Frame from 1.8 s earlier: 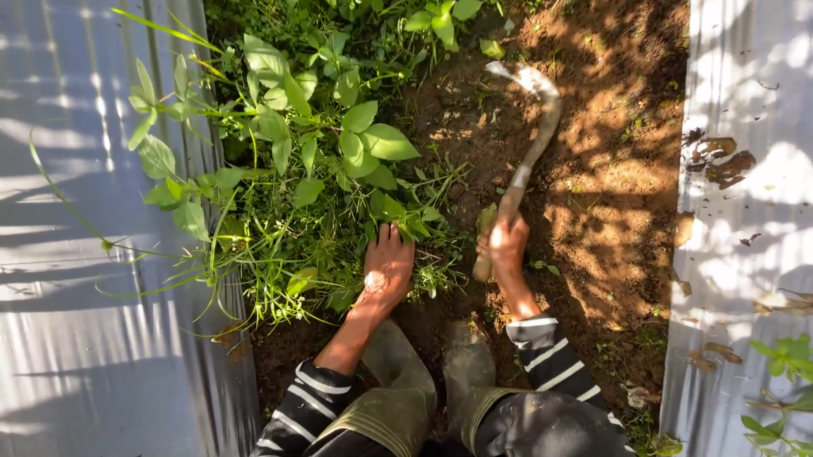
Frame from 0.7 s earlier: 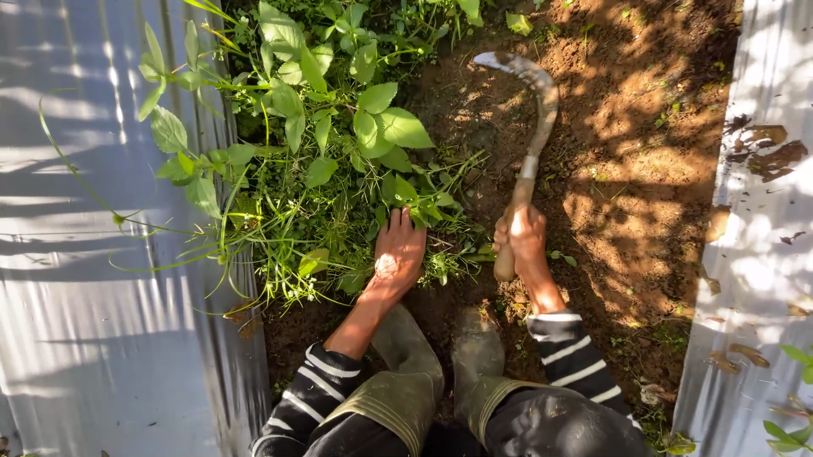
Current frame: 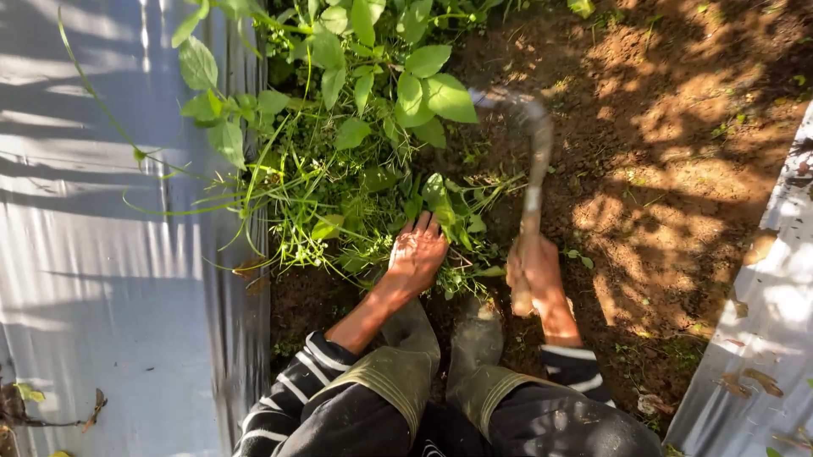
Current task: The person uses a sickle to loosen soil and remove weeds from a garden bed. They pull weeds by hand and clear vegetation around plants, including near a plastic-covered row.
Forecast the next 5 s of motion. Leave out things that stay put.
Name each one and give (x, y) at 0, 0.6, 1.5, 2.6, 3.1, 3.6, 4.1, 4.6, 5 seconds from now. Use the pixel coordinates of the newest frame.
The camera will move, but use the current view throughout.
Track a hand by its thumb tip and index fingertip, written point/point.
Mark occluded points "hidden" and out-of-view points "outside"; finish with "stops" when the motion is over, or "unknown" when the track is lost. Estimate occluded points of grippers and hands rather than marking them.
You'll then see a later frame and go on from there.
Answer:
curved sickle with wooden handle: (535, 188) (478, 215) (479, 233) (498, 196) (567, 134) (544, 115) (564, 104) (552, 75) (519, 114)
bunch of small green weeds: (445, 244) (436, 240) (435, 227) (433, 237) (469, 228) (477, 233) (479, 224) (467, 222) (463, 227)
left hand: (409, 248)/(430, 221) (430, 250)/(436, 218) (415, 217)/(434, 175) (408, 243)/(416, 209) (426, 234)/(443, 209) (454, 239)/(463, 198) (464, 236)/(491, 179) (464, 200)/(475, 184) (464, 205)/(468, 190)
right hand: (526, 227)/(511, 259) (498, 241)/(495, 267) (492, 261)/(492, 288) (513, 238)/(501, 259) (545, 201)/(534, 194) (541, 171)/(525, 176) (553, 156)/(533, 176) (544, 142)/(527, 157) (528, 155)/(517, 181)

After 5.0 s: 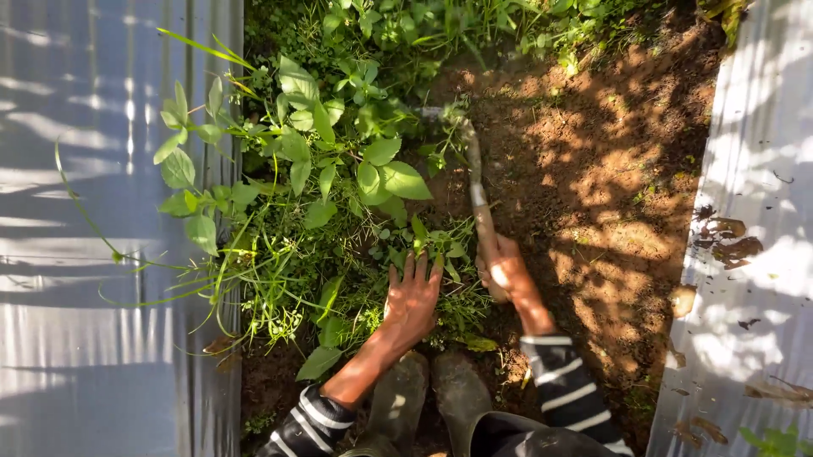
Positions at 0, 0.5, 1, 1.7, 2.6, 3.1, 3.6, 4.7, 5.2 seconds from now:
curved sickle with wooden handle: (476, 185) (495, 162) (479, 153) (482, 139) (444, 192) (471, 158) (458, 220) (474, 247) (455, 254)
bunch of small green weeds: (434, 287) (432, 286) (431, 288) (432, 289) (432, 296) (433, 298) (431, 297) (433, 298) (423, 320)
broad-leaved weed plant: (377, 173) (377, 173) (377, 173) (377, 173) (398, 204) (408, 213) (416, 245) (435, 258) (409, 284)
left hand: (435, 266)/(437, 252) (433, 264)/(434, 253) (426, 270)/(435, 255) (399, 278)/(413, 255) (429, 292)/(439, 262) (433, 287)/(440, 261) (429, 296)/(436, 270) (417, 264)/(418, 246) (401, 287)/(401, 276)
right hand: (488, 222)/(480, 244) (494, 203)/(482, 228) (482, 196)/(475, 227) (480, 187)/(474, 220) (463, 229)/(462, 255) (476, 204)/(470, 232) (480, 249)/(471, 271) (493, 285)/(489, 293) (475, 289)/(477, 308)

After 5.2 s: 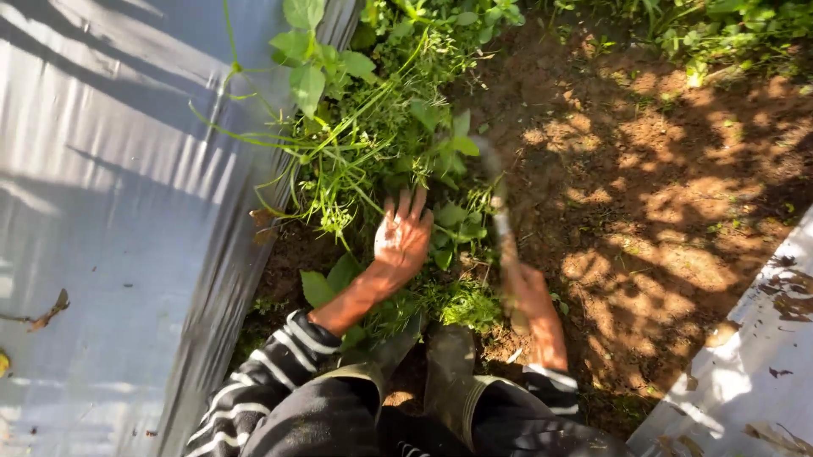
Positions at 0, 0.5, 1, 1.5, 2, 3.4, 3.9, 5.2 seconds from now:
curved sickle with wooden handle: (500, 216) (533, 183) (512, 195) (554, 151) (502, 169) (498, 192) (459, 214) (539, 201)
bunch of small green weeds: (438, 269) (440, 276) (439, 264) (419, 261) stops
long thin grass tuft: (324, 150) (324, 150) (324, 150) (324, 150) (319, 167) (320, 197) (331, 217) hidden
left hand: (430, 230)/(433, 219) (449, 250)/(434, 211) (441, 267)/(458, 229) (374, 194)/(390, 167) (333, 182)/(327, 171) (344, 197)/(341, 193) (369, 219)/(370, 212) (365, 170)/(358, 126)
right hand: (509, 256)/(500, 275) (517, 232)/(515, 247) (511, 251)/(510, 260) (526, 211)/(532, 207) (482, 204)/(486, 211) (462, 232)/(465, 228) (454, 242)/(458, 245) (498, 230)/(503, 236)

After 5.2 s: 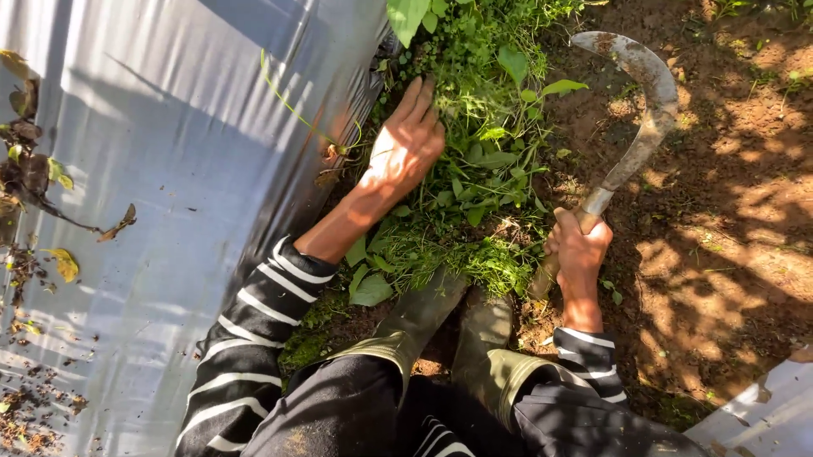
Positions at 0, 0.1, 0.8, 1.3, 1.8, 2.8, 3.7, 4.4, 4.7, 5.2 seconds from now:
curved sickle with wooden handle: (612, 184) (617, 184) (592, 178) (600, 182) (600, 181) (609, 182) (601, 181) (611, 185) stops
tall weed with pale oval leaves: (413, 13) (413, 13) (413, 13) (413, 13) outside (507, 141) (476, 130) (476, 130) hidden hidden
left hand: (426, 128)/(425, 78) (424, 126)/(427, 97) (450, 132)/(477, 108) (440, 163)/(437, 160) (464, 78)/(471, 58) (451, 170)/(458, 163) (388, 99)/(400, 109) (418, 89)/(415, 90) (464, 95)/(489, 72) (475, 66)/(475, 66)

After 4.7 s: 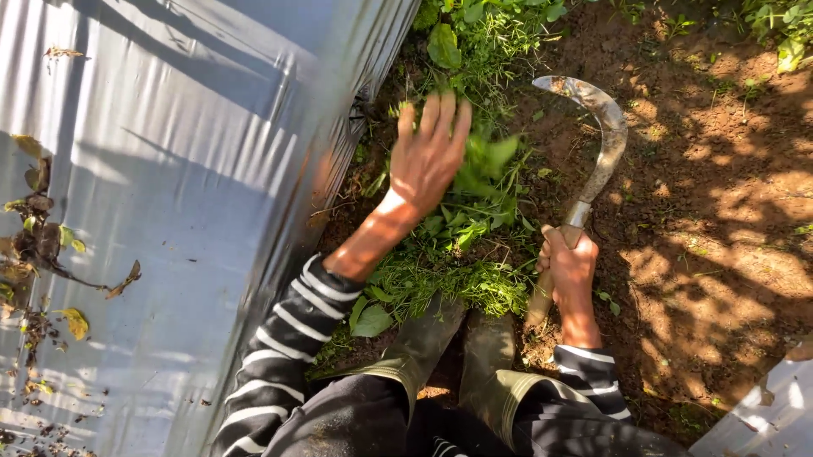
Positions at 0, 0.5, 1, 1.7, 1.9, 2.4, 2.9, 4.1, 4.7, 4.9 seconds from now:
curved sickle with wooden handle: (588, 196) (592, 195) (588, 195) (592, 199) (584, 197) (587, 200) (594, 201) (581, 198) (543, 241) (546, 227)
bunch of small green weeds: (457, 254) (457, 254) (457, 254) (457, 254) (457, 254) (457, 254) (457, 254) (474, 235) (481, 219) (484, 211)
left hand: (438, 126)/(457, 103) (446, 98)/(446, 98) (432, 129)/(435, 108) (455, 202)/(452, 204) (436, 177)/(440, 171) (465, 153)/(480, 122) (445, 180)/(440, 188) (458, 248)/(461, 231) (484, 246)/(487, 224) (476, 251)/(492, 211)
right hand: (546, 229)/(550, 234) (548, 228)/(554, 236) (548, 226)/(554, 239) (552, 231)/(557, 243) (544, 231)/(549, 239) (547, 232)/(552, 244) (553, 233)/(556, 247) (544, 231)/(548, 241) (537, 289)/(542, 289) (550, 276)/(550, 271)

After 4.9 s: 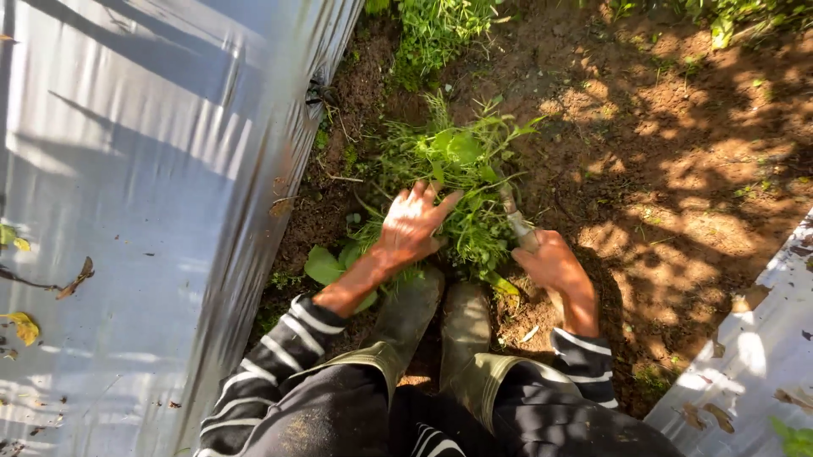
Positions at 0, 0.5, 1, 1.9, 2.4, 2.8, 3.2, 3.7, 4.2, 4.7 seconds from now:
curved sickle with wooden handle: (512, 211) (543, 179) (591, 145) (619, 121) (572, 95) (585, 91) (590, 83) (646, 8) (633, 50) (592, 80)
long-stemmed weed with leafy tip: hidden outside outside (385, 76) (394, 89) (388, 109) (391, 115) (395, 113) (384, 120) (387, 94)
left hand: (445, 237)/(459, 195) (419, 234)/(441, 196) (488, 109)/(498, 90) (461, 61)/(468, 47) (456, 107)/(465, 100) (453, 128)/(461, 118) (452, 130)/(462, 121) (455, 130)/(462, 122) (448, 149)/(453, 148) (454, 136)/(451, 139)
right hand: (519, 257)/(519, 253) (556, 217)/(565, 220) (565, 195)/(573, 200) (591, 167)/(563, 175) (539, 145)/(543, 147) (554, 142)/(561, 138) (556, 128)/(562, 131) (622, 51)/(604, 52) (577, 104)/(582, 104) (565, 124)/(565, 125)

